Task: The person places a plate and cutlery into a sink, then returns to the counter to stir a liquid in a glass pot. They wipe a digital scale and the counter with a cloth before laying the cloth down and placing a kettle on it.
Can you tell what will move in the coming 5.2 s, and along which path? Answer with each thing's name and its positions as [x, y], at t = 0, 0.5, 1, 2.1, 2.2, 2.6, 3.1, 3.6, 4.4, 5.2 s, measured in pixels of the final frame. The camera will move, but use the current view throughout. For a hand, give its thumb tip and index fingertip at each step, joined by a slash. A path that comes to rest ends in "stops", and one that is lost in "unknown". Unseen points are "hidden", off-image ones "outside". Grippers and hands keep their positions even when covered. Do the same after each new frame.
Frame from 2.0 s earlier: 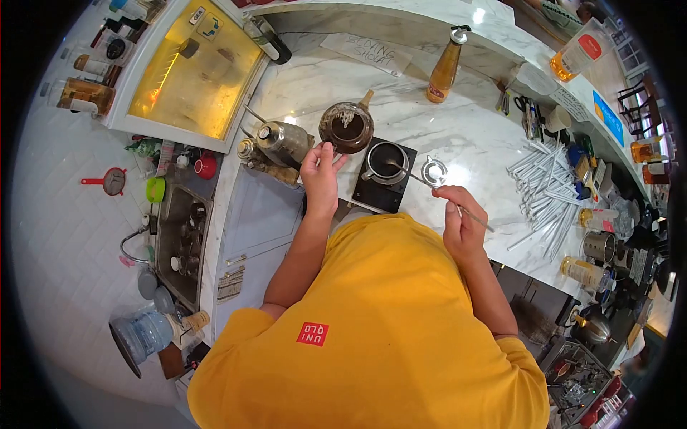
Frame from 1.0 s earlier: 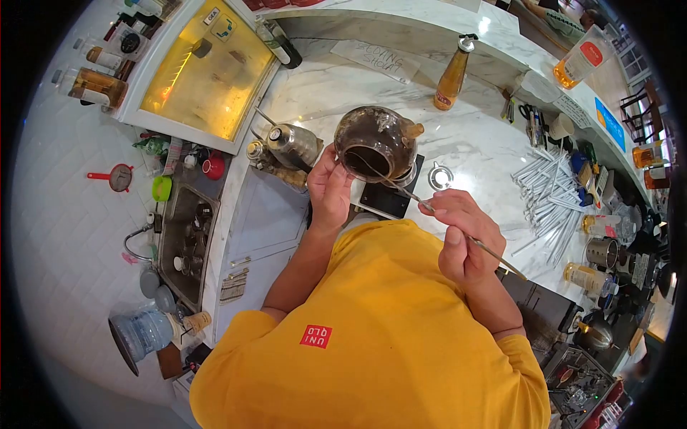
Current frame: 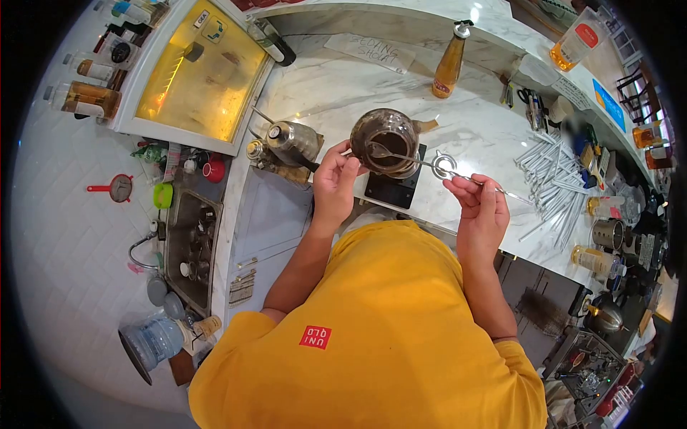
glass teapot of coffee grounds: [384, 142] [356, 129] [356, 128] [360, 106] [360, 105] [358, 104] [354, 105] [365, 109] [362, 112] [382, 120]
long metal bar spoon: [451, 174] [466, 188] [436, 195] [382, 179] [399, 175] [411, 157] [417, 150] [466, 175] [465, 180] [418, 185]
left hand: [350, 159]/[355, 169] [333, 147]/[338, 158] [333, 143]/[338, 154] [317, 126]/[331, 123] [319, 124]/[331, 125] [323, 124]/[327, 134] [323, 123]/[328, 133] [339, 123]/[341, 133] [337, 126]/[339, 137] [338, 136]/[344, 143]
right hand: [492, 184]/[473, 179] [501, 210]/[487, 198] [450, 217]/[443, 203] [404, 207]/[396, 190] [427, 199]/[414, 182] [448, 181]/[427, 163] [454, 173]/[436, 157] [509, 213]/[494, 194] [503, 210]/[486, 192] [443, 218]/[434, 194]

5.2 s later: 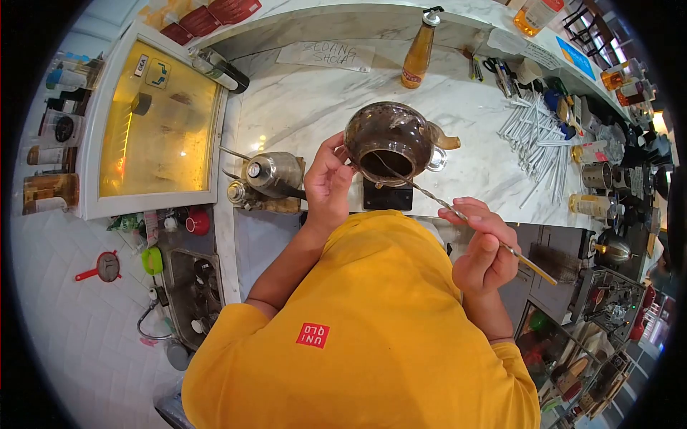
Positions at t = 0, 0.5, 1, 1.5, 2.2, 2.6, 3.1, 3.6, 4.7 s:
glass teapot of coffee grounds: [389, 142] [384, 132] [352, 111] [354, 106] [349, 109] stops
long metal bar spoon: [456, 212] [476, 179] [462, 186] [447, 191] [436, 186] [429, 192] [428, 187] [438, 196] [459, 162]
left hand: [343, 169]/[349, 173] [350, 155]/[351, 161] [327, 126]/[333, 137] [334, 111]/[338, 121] [337, 113]/[336, 122] [335, 124]/[328, 126] [361, 175]/[360, 174] [377, 188]/[374, 189] [381, 188]/[376, 186]
right hand: [491, 242]/[472, 217] [527, 203]/[503, 187] [494, 200]/[474, 196] [465, 204]/[453, 199] [445, 201]/[440, 190] [440, 207]/[434, 196] [438, 199]/[432, 188] [454, 211]/[445, 202] [484, 163]/[468, 163]

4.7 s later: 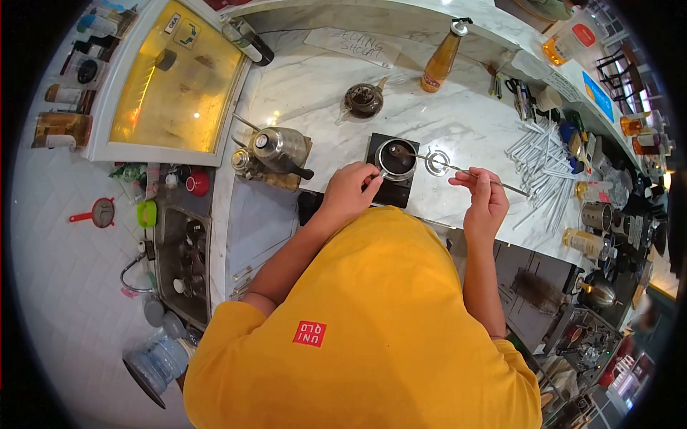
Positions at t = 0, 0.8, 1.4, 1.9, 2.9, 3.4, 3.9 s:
long metal bar spoon: [458, 168] [440, 177] [440, 180] [446, 173] [448, 173] [442, 180] [446, 175]
right hand: [482, 174]/[466, 171] [446, 188]/[442, 180] [447, 187]/[444, 182] [452, 184]/[450, 174] [455, 184]/[452, 177] [445, 185]/[441, 180] [450, 185]/[446, 178]

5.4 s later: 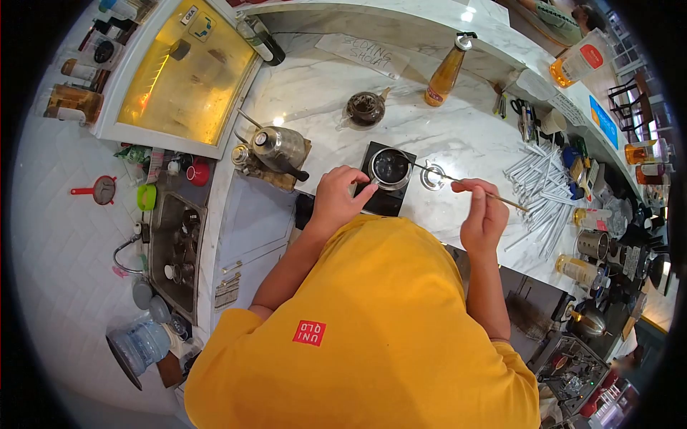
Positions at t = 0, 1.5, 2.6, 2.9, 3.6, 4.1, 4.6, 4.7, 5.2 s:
long metal bar spoon: [456, 180] [398, 112] stops
round metal lid: [434, 177] [434, 177] [438, 197] [418, 167] [386, 165] [383, 164] [387, 167] [389, 167] [396, 171]
left hand: [374, 189]/[364, 182] [364, 199]/[355, 188] [359, 212]/[357, 201] [362, 200]/[360, 185] [369, 192]/[370, 183] [347, 192]/[350, 182] [323, 195]/[327, 186] [322, 196]/[326, 188] [329, 196]/[332, 187]
right hand: [476, 188]/[463, 186] [417, 131]/[417, 129] [440, 200]/[443, 186] [425, 169]/[435, 154] [393, 170]/[405, 157] [400, 174]/[415, 161] [367, 188]/[415, 162] [366, 184]/[415, 161] [374, 185]/[419, 165]

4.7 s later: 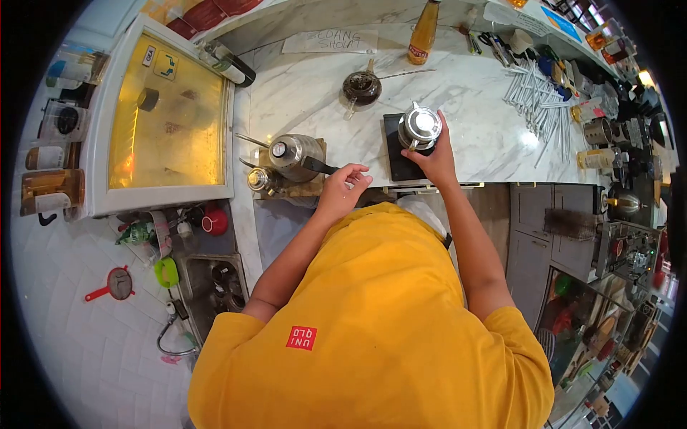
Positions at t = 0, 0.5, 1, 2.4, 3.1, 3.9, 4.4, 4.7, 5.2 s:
metal drip filter on glass cup: [419, 130] [428, 130] [495, 136] [489, 78] stops
round metal lid: [423, 124] [434, 125] [504, 132] [497, 72] stops
large steel gooseneck kettle: [295, 157] [295, 157] [295, 157] [295, 157] [295, 157] [295, 157] [293, 156] [292, 156] [286, 138]
left hand: [369, 180]/[368, 171] [378, 176]/[374, 168] [433, 161]/[427, 155] [452, 175]/[446, 170] [409, 175]/[407, 167] [264, 198]/[244, 198] [272, 181]/[237, 179] stops
right hand: [405, 152]/[439, 113] [414, 148]/[446, 114] [481, 151]/[506, 124] [483, 90]/[502, 70] [463, 152]/[474, 143] [299, 167]/[315, 175] [303, 163]/[317, 173] [303, 162]/[315, 172] [302, 138]/[316, 148]

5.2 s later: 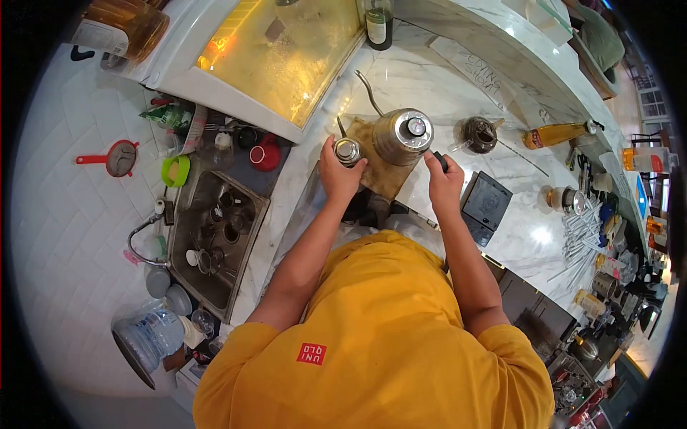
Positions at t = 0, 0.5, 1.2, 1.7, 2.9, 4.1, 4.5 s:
large steel gooseneck kettle: [403, 136] [419, 116] stops
small steel gooseneck kettle: [347, 153] [347, 154] [345, 155] [346, 118] [365, 93] stops
left hand: [363, 161]/[333, 137] [362, 161]/[335, 141] [360, 160]/[335, 142] [361, 126]/[335, 103] [373, 104]/[359, 78] [341, 154]/[340, 140] [354, 165]/[359, 147]
right hand: [426, 155]/[431, 172] [441, 128]/[445, 145] [440, 126]/[444, 143] [438, 126]/[449, 129] [416, 181]/[423, 175] [393, 175]/[401, 163] [411, 176]/[415, 174]

